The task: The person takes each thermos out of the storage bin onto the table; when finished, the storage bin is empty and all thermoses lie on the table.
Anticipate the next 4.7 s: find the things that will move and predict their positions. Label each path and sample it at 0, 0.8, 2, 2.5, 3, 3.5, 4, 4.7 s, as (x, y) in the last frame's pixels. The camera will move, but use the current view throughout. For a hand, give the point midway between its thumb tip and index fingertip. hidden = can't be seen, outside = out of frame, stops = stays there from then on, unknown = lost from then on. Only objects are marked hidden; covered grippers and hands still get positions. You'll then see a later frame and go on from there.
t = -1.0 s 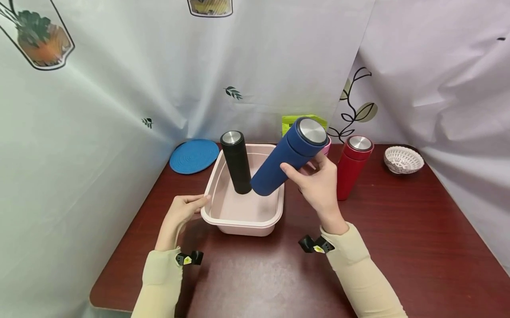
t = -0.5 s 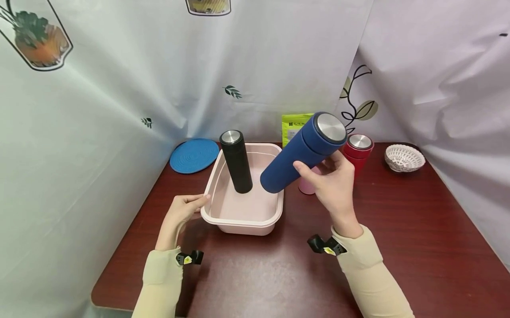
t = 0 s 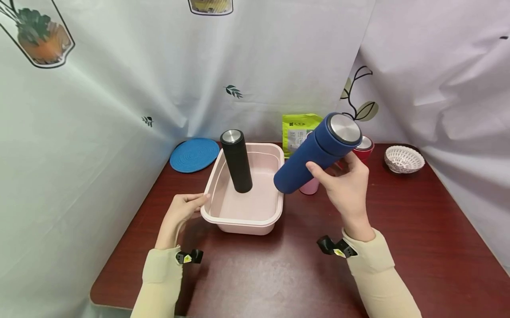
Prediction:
blue thermos: (316, 155) (328, 165) (356, 181) (364, 183) (370, 182) (377, 180) (382, 171) (384, 171)
right hand: (316, 153) (328, 160) (359, 176) (366, 176) (372, 175) (380, 172) (386, 164) (389, 166)

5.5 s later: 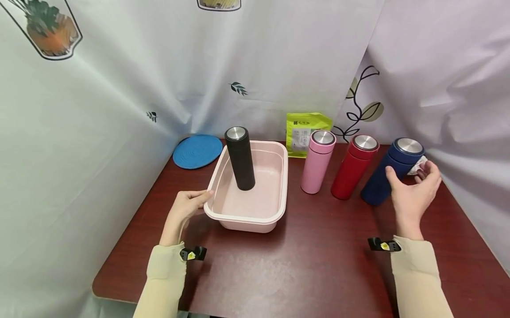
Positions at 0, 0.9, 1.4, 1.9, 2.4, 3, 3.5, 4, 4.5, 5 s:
right hand: (409, 162) (401, 163) (372, 160) (341, 165) (310, 164) (289, 158) (278, 154) (269, 154) (262, 150) (254, 147)

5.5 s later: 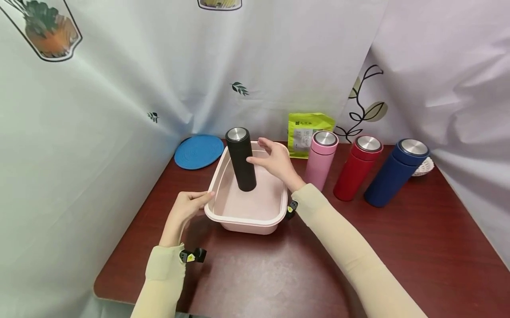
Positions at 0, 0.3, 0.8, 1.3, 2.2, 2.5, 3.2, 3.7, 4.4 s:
black thermos: (241, 160) (241, 160) (241, 160) (242, 160) (243, 162) (242, 162) (248, 160) (259, 157) (275, 155)
right hand: (249, 148) (245, 151) (240, 153) (238, 155) (239, 157) (237, 158) (244, 157) (257, 155) (274, 155)

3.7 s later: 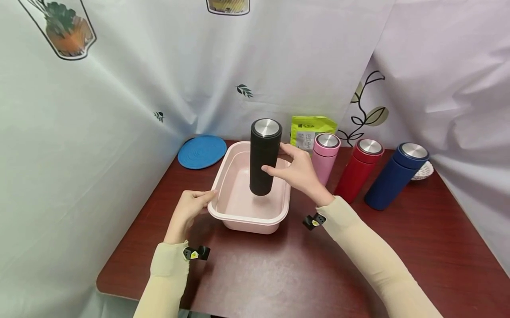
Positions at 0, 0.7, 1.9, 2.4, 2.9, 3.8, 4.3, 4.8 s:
black thermos: (264, 157) (280, 155) (317, 159) (331, 161) (340, 172) (359, 186) (369, 189) (377, 191)
right hand: (261, 155) (279, 155) (317, 162) (332, 162) (341, 174) (362, 186) (372, 188) (382, 191)

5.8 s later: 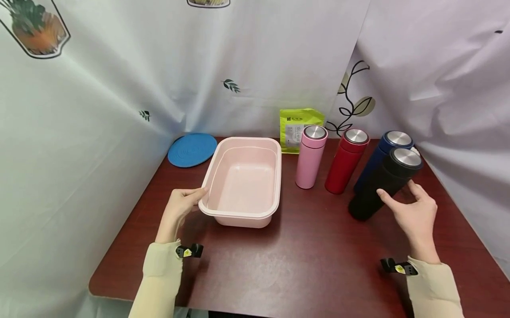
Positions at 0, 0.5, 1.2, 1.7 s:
black thermos: (384, 185) (398, 183) (418, 180) (422, 173)
right hand: (389, 184) (404, 184) (422, 179) (427, 171)

